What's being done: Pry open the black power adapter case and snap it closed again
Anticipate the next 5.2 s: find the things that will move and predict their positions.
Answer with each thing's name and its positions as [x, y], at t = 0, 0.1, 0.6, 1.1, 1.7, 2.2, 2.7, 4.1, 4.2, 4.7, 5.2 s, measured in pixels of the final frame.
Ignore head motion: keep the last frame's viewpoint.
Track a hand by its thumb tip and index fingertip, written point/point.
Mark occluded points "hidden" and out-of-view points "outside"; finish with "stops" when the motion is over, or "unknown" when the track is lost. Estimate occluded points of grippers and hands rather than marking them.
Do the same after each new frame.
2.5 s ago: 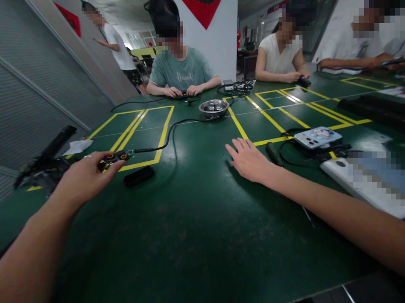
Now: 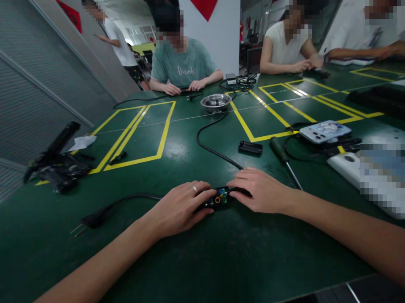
black adapter top cover: [251, 149] [251, 149] [251, 149] [251, 149] [251, 149] [251, 149] [251, 149] [250, 153] [251, 147] [241, 159] [217, 186]
left hand: [209, 210]/[216, 193] [209, 209]/[216, 194] [208, 211]/[216, 196] [204, 211]/[213, 196] [195, 201]/[201, 200] [196, 197]/[209, 192] [194, 198]/[210, 191] [198, 201]/[208, 191] [197, 200]/[206, 189] [195, 199]/[201, 192] [196, 198]/[202, 192]
right hand: [232, 194]/[227, 188] [233, 194]/[228, 190] [235, 199]/[236, 195] [236, 199]/[234, 196] [234, 196]/[234, 194] [241, 188]/[235, 189] [242, 189]/[223, 184] [255, 158]/[253, 155] [255, 155]/[254, 150] [246, 158]/[240, 148] [221, 199]/[216, 180]

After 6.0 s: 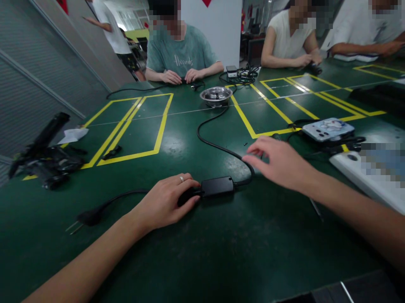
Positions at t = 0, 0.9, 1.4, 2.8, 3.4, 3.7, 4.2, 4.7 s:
green-handled screwdriver: [299, 176] [293, 141] [307, 128] [289, 140] stops
left hand: [197, 198]/[200, 188] [197, 195]/[200, 191] [197, 195]/[200, 191] [202, 205]/[214, 187] stops
right hand: [246, 162]/[248, 156] [297, 121]/[294, 128] [295, 126]/[305, 121] [288, 137]/[292, 135] [290, 138]/[295, 136] [290, 137]/[296, 134] [289, 136]/[296, 131] [287, 137]/[296, 130]

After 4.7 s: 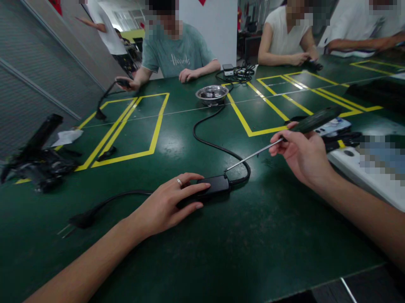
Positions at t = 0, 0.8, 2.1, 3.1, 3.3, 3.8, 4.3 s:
green-handled screwdriver: [286, 138] [288, 137] [295, 134] [285, 133] [292, 136] [289, 138] [288, 138]
left hand: [196, 204]/[209, 185] [196, 203]/[209, 185] [196, 203]/[209, 185] [197, 201]/[202, 179] [198, 201]/[202, 179] [197, 201]/[201, 180] [196, 201]/[207, 182]
right hand: [282, 133]/[290, 126] [286, 133]/[294, 124] [282, 133]/[283, 134] [291, 129]/[289, 125] [289, 128]/[286, 129] [296, 125]/[292, 127] [291, 128]/[290, 124]

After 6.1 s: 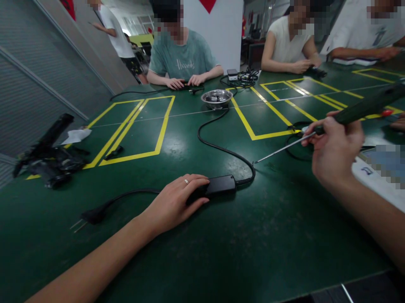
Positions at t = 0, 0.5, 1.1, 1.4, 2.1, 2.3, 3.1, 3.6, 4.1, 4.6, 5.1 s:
green-handled screwdriver: [329, 125] [308, 131] [268, 154] [265, 156] [272, 152] [272, 152] [272, 154] [273, 153] [272, 155] [273, 157] [275, 159]
left hand: [205, 200]/[210, 183] [204, 200]/[211, 184] [203, 199]/[208, 182] [203, 199]/[210, 184] [201, 193]/[208, 190] [203, 193]/[209, 190] [206, 195]/[208, 189] [203, 192]/[207, 191] [206, 198]/[210, 183] stops
right hand: [325, 119]/[332, 114] [316, 122]/[315, 120] [281, 145]/[275, 143] [277, 149]/[273, 145] [282, 146]/[279, 142] [283, 147]/[279, 142] [280, 150]/[280, 144] [281, 149]/[281, 142] [279, 154]/[277, 145] [281, 156]/[276, 141] [274, 155]/[272, 151]

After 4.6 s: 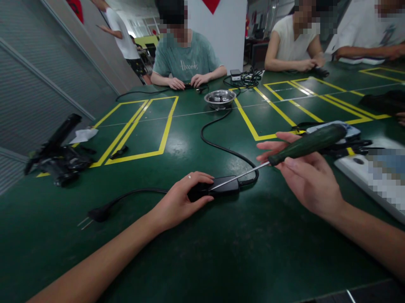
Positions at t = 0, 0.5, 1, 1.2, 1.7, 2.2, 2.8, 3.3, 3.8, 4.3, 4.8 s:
black adapter top cover: [223, 184] [223, 184] [223, 184] [223, 184] [210, 176] [152, 157] [197, 177] [223, 169] [255, 147] [263, 143] [246, 146]
black adapter bottom shell: [224, 193] [224, 193] [224, 193] [224, 193] [213, 184] [154, 163] [159, 164] stops
adapter circuit board with cables: hidden hidden hidden hidden hidden hidden [156, 159] [156, 159] [152, 162] [153, 159] [142, 154]
green-handled screwdriver: [278, 158] [279, 160] [289, 143] [297, 156] [285, 169] [288, 169] [289, 161] stops
left hand: [210, 198]/[213, 183] [210, 198]/[214, 183] [210, 199]/[214, 183] [212, 200]/[215, 185] [209, 186]/[217, 167] [157, 164]/[156, 151] [199, 187]/[197, 160] [199, 184]/[200, 164] [156, 168]/[152, 158] [155, 163]/[152, 155] [150, 158]/[141, 150]
right hand: [286, 157]/[281, 142] [278, 156]/[277, 152] [301, 128]/[294, 130] [289, 135]/[287, 136] [272, 154]/[275, 146] [272, 152]/[277, 148] [215, 190]/[208, 162] [232, 173]/[226, 164] [267, 139]/[250, 136] [273, 131]/[254, 134] [247, 150]/[242, 137]

